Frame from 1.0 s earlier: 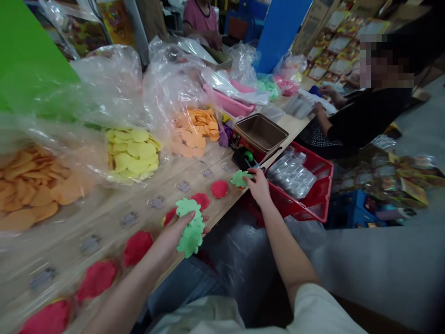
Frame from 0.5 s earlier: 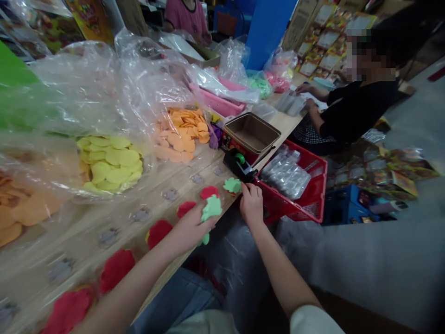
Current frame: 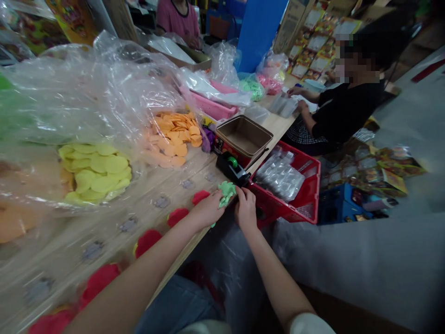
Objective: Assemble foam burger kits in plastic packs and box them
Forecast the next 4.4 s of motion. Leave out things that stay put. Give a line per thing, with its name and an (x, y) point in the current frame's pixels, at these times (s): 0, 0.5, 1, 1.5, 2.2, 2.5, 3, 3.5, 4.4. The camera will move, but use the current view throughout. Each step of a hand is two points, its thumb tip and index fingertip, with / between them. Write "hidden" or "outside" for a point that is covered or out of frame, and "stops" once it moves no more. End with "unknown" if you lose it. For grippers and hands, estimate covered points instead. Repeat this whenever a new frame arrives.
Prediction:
bunch of green foam lettuce: (226, 194) (194, 244) (174, 241) (185, 244) (172, 241) (172, 242) (155, 276) (136, 285) (164, 273)
green foam lettuce piece: hidden (203, 216) (195, 200) (198, 200) (194, 207) stops
green foam lettuce piece: hidden hidden hidden hidden hidden hidden (175, 240) (163, 221) (179, 226)
left hand: (227, 206)/(230, 196) (202, 222)/(209, 222) (184, 221)/(182, 213) (200, 228)/(190, 205) (181, 227)/(183, 219) (178, 233)/(183, 221) (168, 253)/(172, 234) (140, 261)/(149, 259) (176, 254)/(175, 222)
right hand: (241, 202)/(234, 188) (211, 209)/(211, 206) (201, 191)/(201, 188) (208, 214)/(200, 203) (206, 206)/(203, 197) (204, 204)/(198, 195) (178, 228)/(184, 226) (175, 226)/(172, 225) (196, 223)/(184, 212)

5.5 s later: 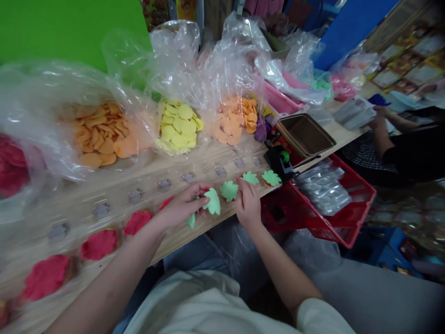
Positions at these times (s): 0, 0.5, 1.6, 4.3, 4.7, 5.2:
bunch of green foam lettuce: (192, 219) (163, 236) hidden hidden hidden hidden
green foam lettuce piece: (212, 200) (201, 188) (196, 201) stops
green foam lettuce piece: hidden hidden (97, 255) (10, 269) stops
bunch of green foam lettuce: hidden hidden hidden hidden outside (34, 270)
left hand: (215, 199)/(216, 189) (179, 206)/(182, 200) (155, 228)/(155, 195) unknown
right hand: (234, 193)/(232, 180) (208, 195)/(204, 189) (165, 215)/(168, 211) (133, 225)/(113, 221) outside (102, 222)/(102, 215)

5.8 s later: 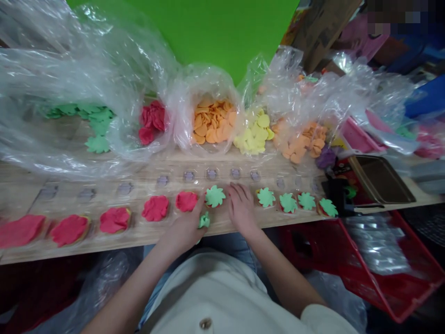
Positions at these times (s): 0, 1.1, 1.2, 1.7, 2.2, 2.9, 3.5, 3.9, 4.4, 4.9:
bunch of green foam lettuce: (204, 221) (168, 216) (153, 220) (170, 230) (170, 228) (127, 238) (140, 246) (148, 249) hidden hidden
green foam lettuce piece: hidden hidden hidden hidden hidden (154, 219) (150, 210) (150, 207) (145, 203) (145, 203)
green foam lettuce piece: hidden hidden hidden hidden hidden hidden hidden hidden (107, 243) (83, 218)
left hand: (204, 227)/(204, 195) (177, 216)/(176, 206) (164, 219)/(163, 209) (168, 235)/(173, 203) (171, 230)/(169, 206) (139, 227)/(144, 220) (141, 246)/(140, 216) (140, 252)/(146, 215) (95, 230)/(113, 208) (47, 256)/(58, 240)
right hand: (228, 198)/(224, 188) (195, 195)/(195, 197) (195, 191)/(196, 191) (194, 198)/(190, 188) (188, 217)/(191, 200) (160, 211)/(162, 212) (162, 226)/(151, 216) (163, 224)/(152, 211) (129, 230)/(124, 215) (93, 227)/(97, 225)

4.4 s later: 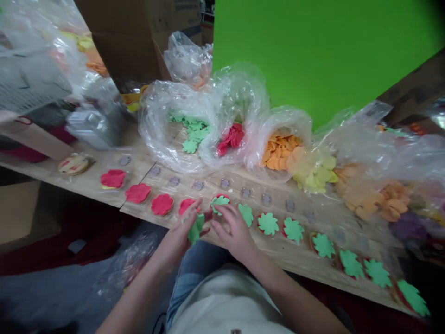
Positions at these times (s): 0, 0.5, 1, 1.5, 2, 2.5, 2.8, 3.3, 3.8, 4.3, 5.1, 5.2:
green foam lettuce piece: (196, 227) (181, 200) (194, 207) (191, 205) (185, 207) stops
bunch of green foam lettuce: hidden hidden hidden hidden hidden hidden hidden (191, 127) (173, 138) (93, 248) (93, 242) (94, 242)
left hand: (198, 214)/(202, 200) (161, 220)/(163, 210) (187, 235)/(189, 214) (185, 235)/(188, 213) (188, 235)/(188, 212) (183, 233)/(185, 215) (169, 218)/(176, 201) (201, 141)/(201, 135) (179, 119)/(182, 125) (103, 222)/(107, 207) (135, 250)/(143, 217) (133, 252)/(149, 221)
right hand: (213, 224)/(211, 210) (187, 210)/(187, 209) (199, 220)/(195, 215) (195, 224)/(190, 215) (194, 223)/(191, 208) (188, 225)/(189, 204) (191, 223)/(187, 206) (237, 210)/(224, 202) (220, 185)/(215, 176) (152, 207)/(152, 197) (157, 225)/(157, 209) (156, 233)/(157, 212)

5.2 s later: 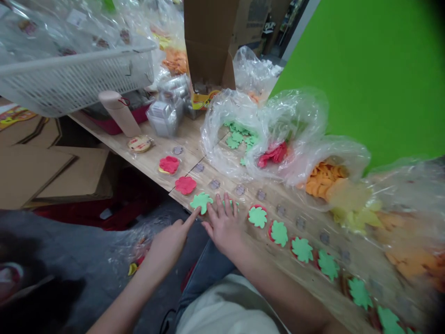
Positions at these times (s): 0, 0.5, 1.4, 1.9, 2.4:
green foam lettuce piece: hidden (182, 192) (180, 181) stops
green foam lettuce piece: hidden hidden hidden (164, 191) (160, 164)
left hand: (182, 235)/(197, 210) (175, 184)/(175, 179) (168, 203)/(183, 185) (150, 176)/(159, 169) (148, 164)/(147, 160)
right hand: (205, 224)/(208, 205) (186, 185)/(188, 184) (190, 199)/(193, 185) (166, 189)/(167, 186) (164, 159)/(163, 159)

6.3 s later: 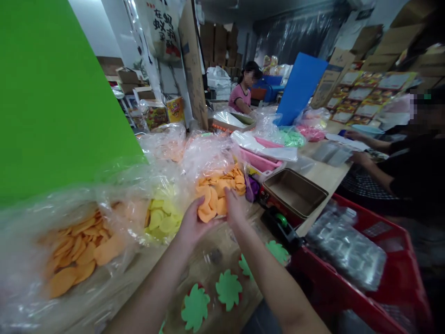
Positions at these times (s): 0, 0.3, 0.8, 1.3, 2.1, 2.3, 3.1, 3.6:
bunch of orange foam buns: (211, 202) (214, 243) (222, 284) (229, 295) (204, 307) (210, 305) (190, 312) (195, 332)
orange foam bun: hidden hidden hidden (246, 293) (252, 262) stops
orange foam bun: hidden hidden hidden hidden (228, 311) (242, 302) (233, 291) (232, 296)
left hand: (209, 198)/(216, 193) (211, 242)/(215, 232) (219, 283)/(220, 263) (231, 295)/(233, 285) (205, 298)/(211, 288) (212, 303)/(215, 290) (188, 312)/(193, 300) outside/(197, 310)

